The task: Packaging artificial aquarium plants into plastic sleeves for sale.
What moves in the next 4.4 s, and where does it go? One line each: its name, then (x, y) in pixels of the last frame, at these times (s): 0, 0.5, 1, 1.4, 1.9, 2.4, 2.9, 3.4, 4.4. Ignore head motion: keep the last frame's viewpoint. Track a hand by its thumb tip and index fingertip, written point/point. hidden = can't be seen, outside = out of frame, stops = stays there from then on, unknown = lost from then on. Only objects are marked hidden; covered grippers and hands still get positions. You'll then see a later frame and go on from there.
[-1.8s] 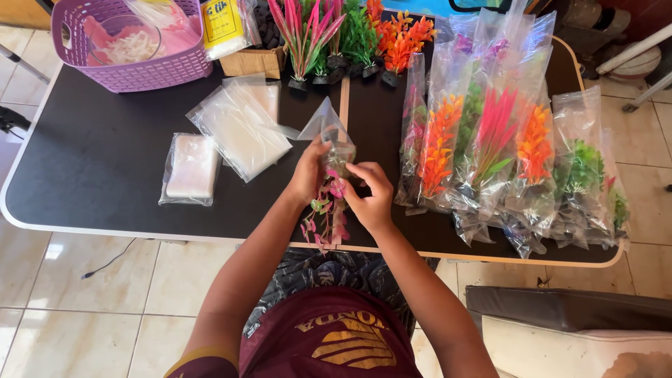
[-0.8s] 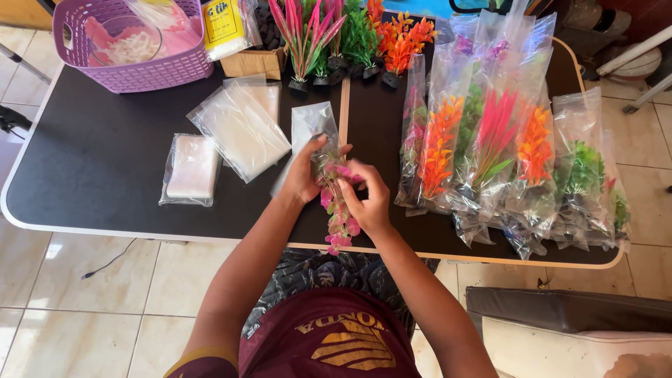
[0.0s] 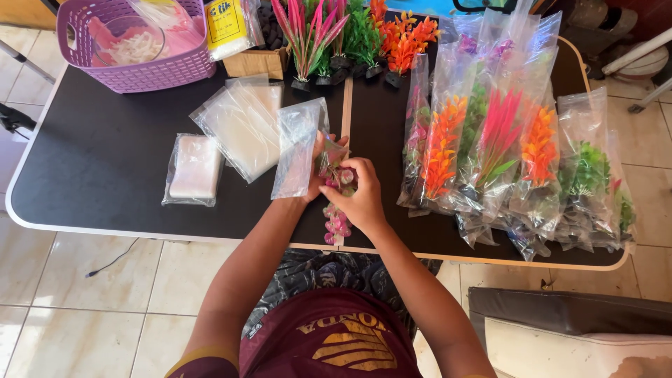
pink and green round-leaf artificial plant: (336, 189) (339, 183) (340, 179) (347, 175) (340, 180) (341, 179) (332, 167) (331, 168) (325, 163)
clear plastic sleeve: (304, 136) (313, 137) (318, 137) (323, 140) (292, 126) (304, 118) (290, 120) (293, 120) (300, 114)
left hand: (321, 130)/(333, 133) (333, 137)/(346, 135) (340, 143)/(353, 138) (352, 157)/(348, 142) (257, 128)/(303, 119) (314, 130)/(328, 119) (289, 125)/(299, 114) (296, 135)/(309, 122) (332, 146)/(305, 108)
right hand: (323, 190)/(343, 165) (331, 178)/(345, 154) (343, 174)/(347, 162) (350, 171)/(378, 145) (350, 176)/(358, 156) (353, 169)/(361, 158) (329, 206)/(350, 150) (319, 201)/(347, 153) (328, 184)/(344, 157)

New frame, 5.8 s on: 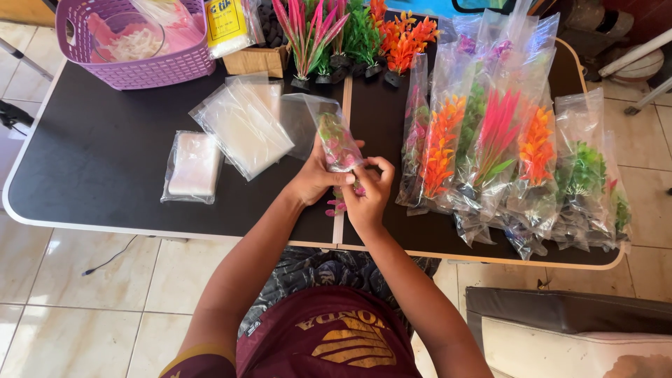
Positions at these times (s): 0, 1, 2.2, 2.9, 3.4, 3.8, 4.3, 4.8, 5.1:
pink and green round-leaf artificial plant: (340, 155) (333, 153) (325, 176) (340, 169) (329, 158) (331, 154) (332, 152) (333, 150) (333, 160)
clear plastic sleeve: (324, 121) (319, 116) (290, 135) (309, 122) (293, 120) (296, 119) (301, 117) (305, 116) (304, 112)
left hand: (355, 183)/(336, 124) (342, 166)/(319, 112) (248, 103)/(258, 93) (305, 133)/(324, 117) (299, 123)/(320, 124) (327, 154)/(327, 126) (339, 166)/(323, 114) (347, 171)/(328, 118) (339, 156)/(330, 131)
right hand: (349, 175)/(352, 164) (349, 172)/(359, 172) (350, 178)/(343, 179) (366, 173)/(363, 179) (316, 188)/(352, 160) (337, 175)/(354, 167) (339, 174)/(349, 175) (346, 170)/(353, 169) (370, 175)/(365, 163)

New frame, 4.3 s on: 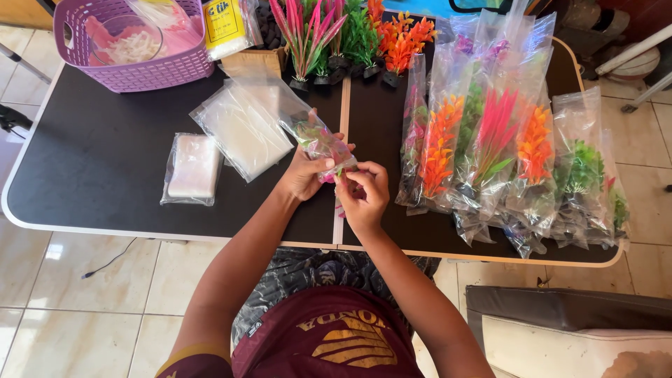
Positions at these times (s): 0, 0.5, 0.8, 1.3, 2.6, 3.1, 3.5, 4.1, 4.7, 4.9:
pink and green round-leaf artificial plant: (330, 153) (331, 152) (331, 161) (330, 160) (329, 162) (326, 165) (321, 171) (323, 164) (329, 157) (331, 156)
left hand: (337, 167)/(320, 115) (345, 173)/(325, 119) (337, 158)/(328, 133) (339, 151)/(332, 138) (340, 150)/(313, 128) (322, 138)/(302, 139) (304, 128)/(327, 133) (281, 137)/(330, 127) (346, 168)/(328, 134) (351, 173)/(334, 138)
right hand: (337, 176)/(347, 176) (344, 172)/(351, 170) (368, 176)/(363, 164) (352, 169)/(350, 162) (342, 173)/(340, 172) (333, 183)/(331, 182) (330, 199)/(339, 187) (341, 176)/(348, 172) (346, 174)/(358, 172) (348, 171)/(364, 172)

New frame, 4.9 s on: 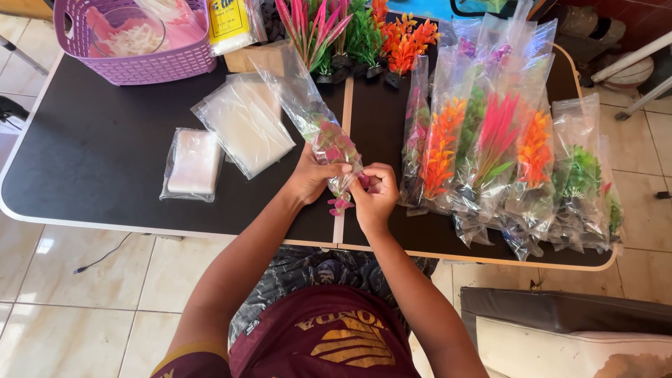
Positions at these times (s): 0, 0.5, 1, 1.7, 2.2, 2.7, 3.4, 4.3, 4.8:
pink and green round-leaf artificial plant: (334, 154) (328, 148) stops
left hand: (353, 172)/(337, 137) (346, 160)/(330, 132) (338, 153)/(319, 128) (345, 155)/(330, 133) (350, 163)/(333, 137) (348, 156)/(328, 132) (344, 154)/(330, 133) (350, 158)/(333, 134) (351, 163)/(329, 134)
right hand: (350, 170)/(366, 171) (341, 174)/(351, 154) (341, 176)/(353, 166) (345, 172)/(354, 169) (350, 172)/(355, 170) (352, 168)/(361, 160) (349, 169)/(362, 167) (349, 170)/(362, 168) (348, 171)/(360, 173)

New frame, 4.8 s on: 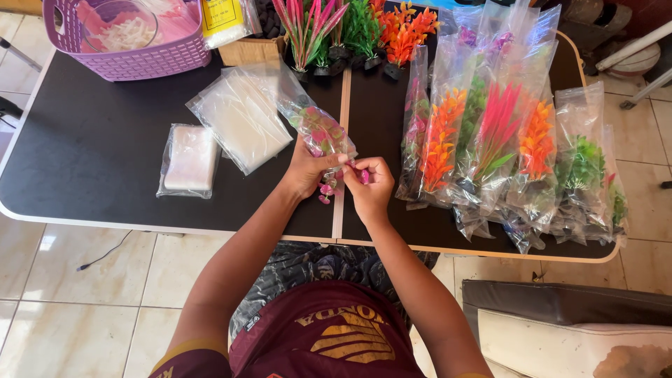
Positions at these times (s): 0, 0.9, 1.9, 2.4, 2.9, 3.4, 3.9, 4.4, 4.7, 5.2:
pink and green round-leaf artificial plant: (324, 139) (323, 136) (319, 141) (321, 136) (320, 136) (321, 134) (323, 135) (328, 135) (332, 136) (320, 126)
left hand: (349, 158)/(327, 128) (349, 157)/(331, 132) (314, 119)/(317, 121) (346, 150)/(323, 127) (331, 133)/(319, 118) (349, 154)/(325, 126) (326, 133)/(314, 119) (331, 137)/(321, 122) (332, 136)/(321, 122) (321, 132)/(312, 119)
right hand: (347, 166)/(359, 167) (346, 163)/(346, 156) (361, 171)/(339, 155) (374, 168)/(342, 152) (345, 166)/(338, 154) (348, 168)/(334, 156) (368, 154)/(354, 154) (377, 153)/(377, 153) (374, 156)/(381, 159) (353, 161)/(383, 145)

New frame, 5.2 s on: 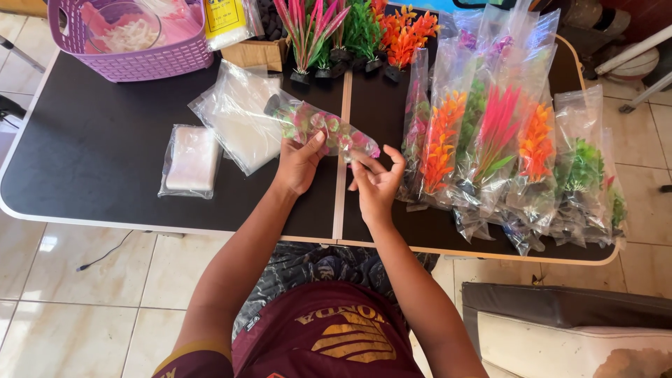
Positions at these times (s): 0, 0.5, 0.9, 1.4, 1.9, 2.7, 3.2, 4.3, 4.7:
pink and green round-leaf artificial plant: (322, 128) (318, 127) (322, 128) (321, 127) (316, 129) (320, 128) (323, 133) (329, 145) (327, 141)
left hand: (323, 134)/(314, 122) (319, 123)/(312, 118) (321, 125)/(313, 119) (318, 120)/(313, 131) (307, 120)/(303, 128) (316, 122)/(313, 117) (322, 124)/(314, 118) (332, 128)/(316, 124) (326, 124)/(310, 124)
right hand: (354, 163)/(384, 147) (355, 162)/(368, 154) (354, 158)/(358, 151) (339, 167)/(342, 164) (349, 166)/(346, 162) (376, 164)/(367, 142) (362, 163)/(361, 171) (364, 161)/(369, 157) (378, 156)/(374, 153)

